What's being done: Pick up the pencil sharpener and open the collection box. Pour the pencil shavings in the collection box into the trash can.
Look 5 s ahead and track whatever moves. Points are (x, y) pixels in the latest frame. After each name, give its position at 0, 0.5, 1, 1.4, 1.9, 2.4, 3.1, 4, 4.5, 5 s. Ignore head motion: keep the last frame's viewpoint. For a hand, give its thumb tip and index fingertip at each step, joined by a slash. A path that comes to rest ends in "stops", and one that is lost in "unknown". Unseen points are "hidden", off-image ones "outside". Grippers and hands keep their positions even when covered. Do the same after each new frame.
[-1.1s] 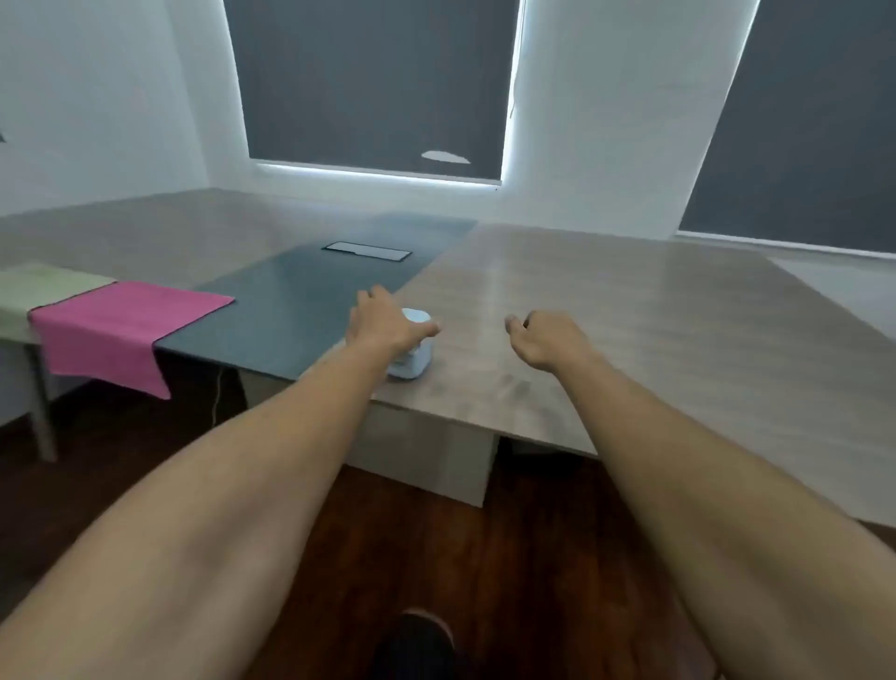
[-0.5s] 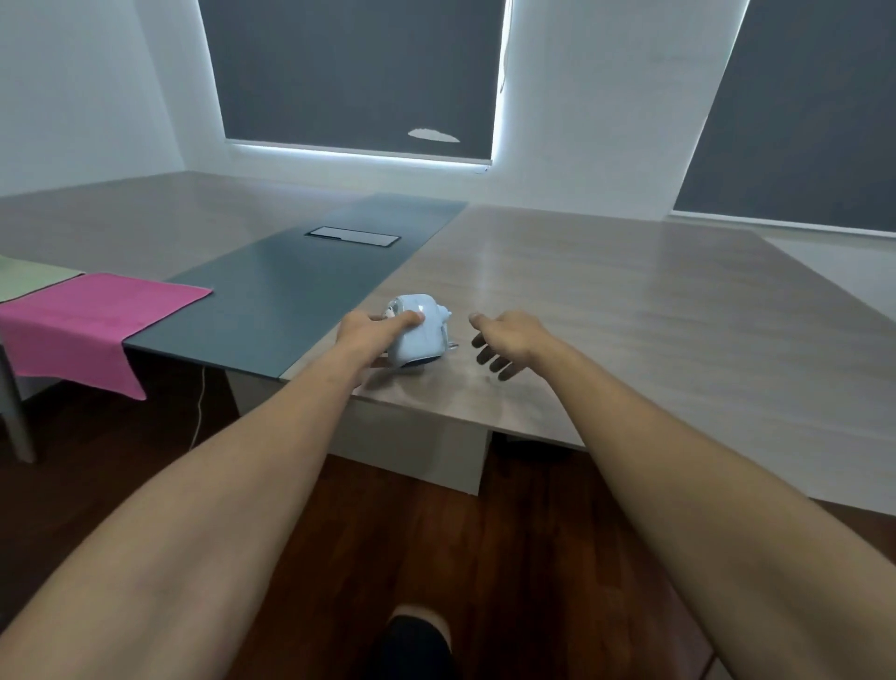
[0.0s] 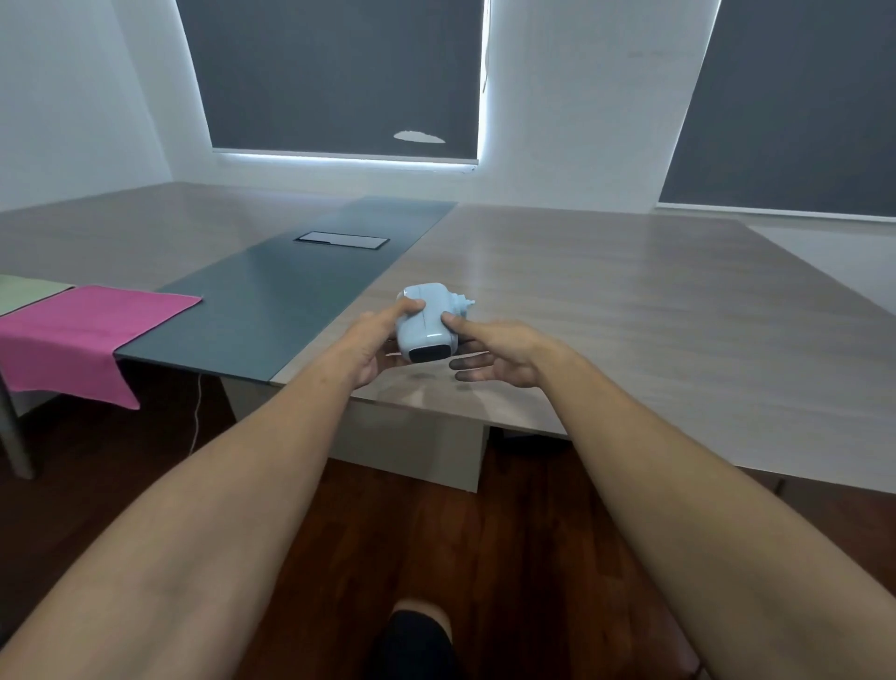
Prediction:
light blue pencil sharpener: (427, 322) (424, 322) (408, 329) stops
translucent blue shavings collection box: hidden (459, 335) (474, 335) (495, 335) (639, 335) outside outside outside outside outside
left hand: (424, 306)/(425, 315) (419, 315)/(420, 308) (417, 331)/(383, 311) (434, 339)/(383, 318) (556, 271)/(533, 275) outside outside outside outside outside
right hand: (441, 320)/(442, 342) (463, 330)/(456, 334) (489, 330)/(482, 331) (511, 333)/(509, 327) (661, 337)/(657, 323) outside outside outside outside outside

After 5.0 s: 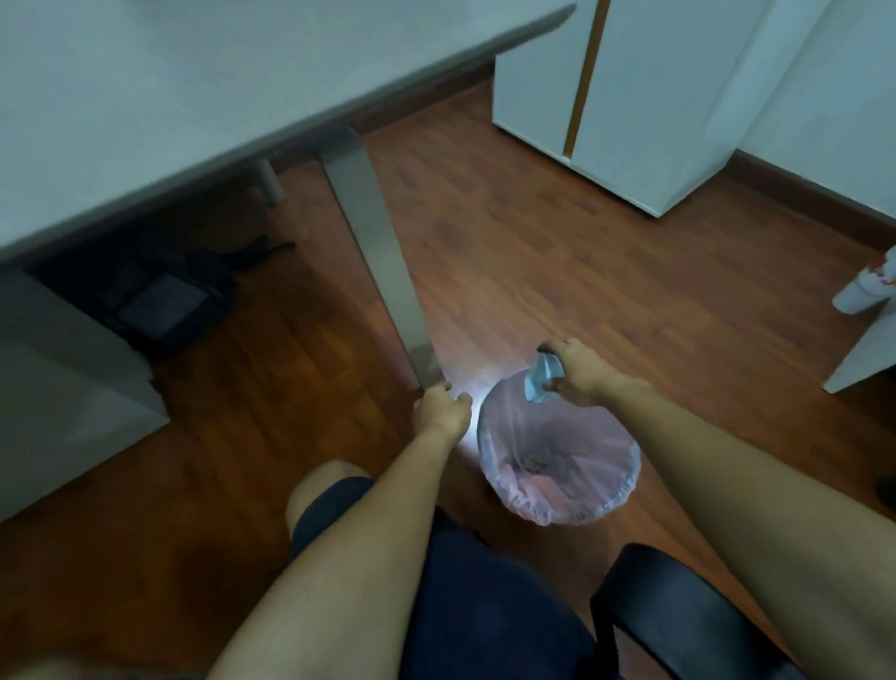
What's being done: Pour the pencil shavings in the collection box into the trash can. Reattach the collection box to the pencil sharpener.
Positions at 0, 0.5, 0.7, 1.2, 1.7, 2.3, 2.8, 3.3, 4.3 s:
translucent blue shavings collection box: (542, 377) (434, 315) (336, 274) outside outside outside outside outside hidden
left hand: (466, 395)/(450, 386) (327, 325)/(314, 316) (181, 294)/(193, 299) outside unknown
right hand: (544, 383)/(543, 345) (456, 321)/(446, 284) (361, 277)/(348, 236) outside outside outside outside outside outside

